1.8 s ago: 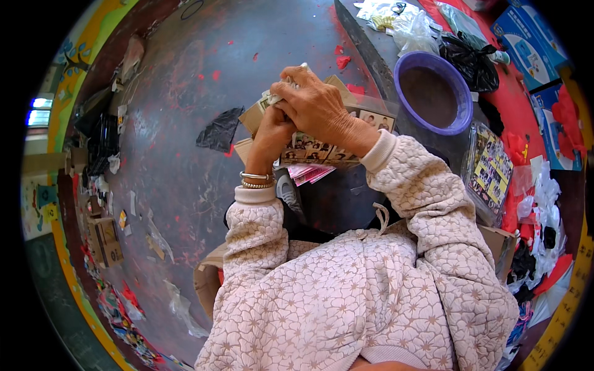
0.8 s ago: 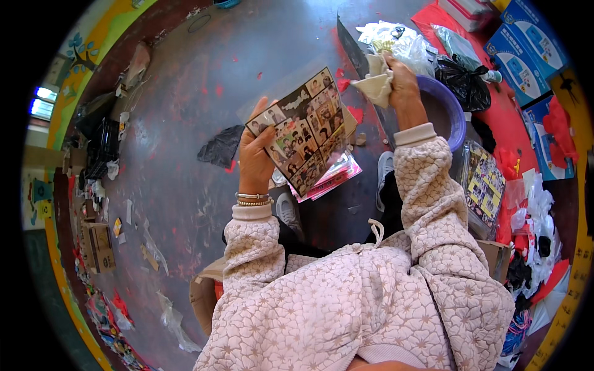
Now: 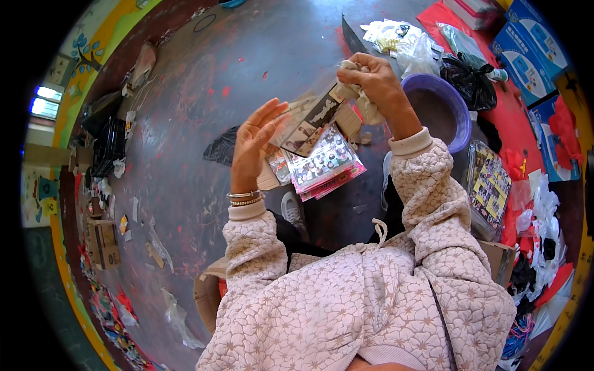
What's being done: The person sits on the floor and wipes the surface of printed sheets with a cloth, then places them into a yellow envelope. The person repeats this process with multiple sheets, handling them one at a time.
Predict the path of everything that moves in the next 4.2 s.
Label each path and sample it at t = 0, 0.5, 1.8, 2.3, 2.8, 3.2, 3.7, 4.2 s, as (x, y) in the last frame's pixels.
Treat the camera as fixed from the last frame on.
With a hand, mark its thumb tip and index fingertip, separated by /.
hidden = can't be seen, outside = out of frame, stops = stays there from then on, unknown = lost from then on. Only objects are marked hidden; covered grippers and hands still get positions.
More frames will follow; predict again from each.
cream wiping cloth: (362, 93) (345, 97) (294, 179) (343, 140) (334, 148) (344, 121) (270, 139) (359, 91)
plastic-sleeved photo sticker sheet: (314, 121) (324, 145) (303, 130) stops
yellow-backed photo sticker sheet: (320, 157) hidden (315, 160) (309, 176) (296, 169) (235, 110) (284, 113) (272, 119)
left hand: (276, 125)/(278, 102) (313, 147)/(321, 140) (297, 196)/(299, 193) (293, 198)/(288, 188) (277, 190)/(275, 181) (210, 163)/(206, 150) (261, 145)/(257, 131) (232, 152)/(232, 135)
right hand: (338, 75)/(341, 75) (337, 70)/(346, 70) (294, 184)/(294, 176) (346, 131)/(345, 128) (339, 151)/(338, 148) (346, 106)/(346, 103) (283, 131)/(270, 125) (372, 54)/(369, 61)

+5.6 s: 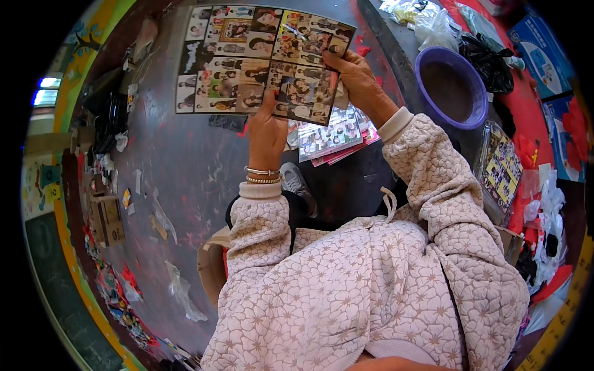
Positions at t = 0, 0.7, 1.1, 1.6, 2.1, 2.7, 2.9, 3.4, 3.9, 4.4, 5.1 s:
cream wiping cloth: (342, 95) (320, 139) (321, 72) (359, 74) (302, 75) (384, 87) (387, 94) (301, 82) (303, 58) (356, 35) (406, 43)
yellow-backed photo sticker sheet: (267, 63) (251, 63) (231, 64) (236, 58) (284, 65) (311, 98) (320, 93) (275, 78) (293, 87) (304, 106) (315, 113)
left hand: (278, 101)/(277, 91) (246, 94)/(255, 86) (234, 94)/(251, 80) (235, 94)/(245, 80) (280, 103)/(284, 95) (283, 114)/(286, 107) (282, 105)/(279, 94) (256, 94)/(276, 78) (290, 117)/(291, 107) (289, 124)/(292, 111) (264, 109)/(280, 102)
right hand: (327, 53)/(318, 53) (296, 114)/(295, 116) (310, 71)/(307, 68) (364, 44)/(360, 43) (319, 58)/(320, 52) (364, 44)/(342, 50) (347, 59)/(341, 56) (289, 111)/(274, 77) (310, 58)/(303, 51) (359, 16)/(353, 11) (400, 17)/(395, 17)

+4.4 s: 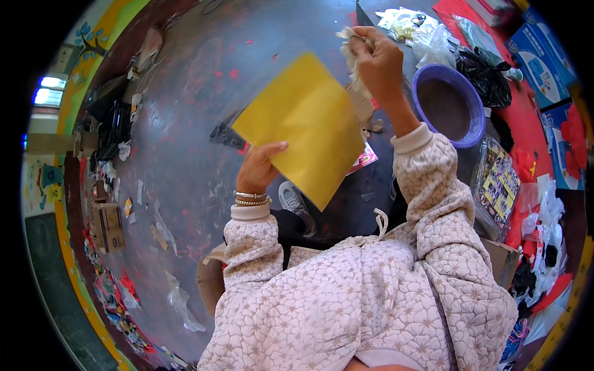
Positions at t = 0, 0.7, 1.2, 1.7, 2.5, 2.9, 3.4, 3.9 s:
cream wiping cloth: (352, 58) (404, 63) (358, 112) (333, 143) (335, 139) stops
yellow-backed photo sticker sheet: (302, 128) (311, 135) (234, 108) (255, 95) (329, 102) (518, 126) (495, 186) (506, 203)
left hand: (286, 147)/(289, 134) (261, 133)/(277, 126) (193, 132)/(204, 118) (244, 116)/(238, 107) (332, 132)/(345, 108) (327, 137)/(312, 104) outside unknown
right hand: (354, 39)/(348, 34) (397, 37)/(392, 37) (355, 86)/(349, 87) (329, 164)/(327, 156) (360, 119)/(350, 109) (541, 159)/(540, 147) (489, 206)/(486, 203) (520, 225)/(514, 226)

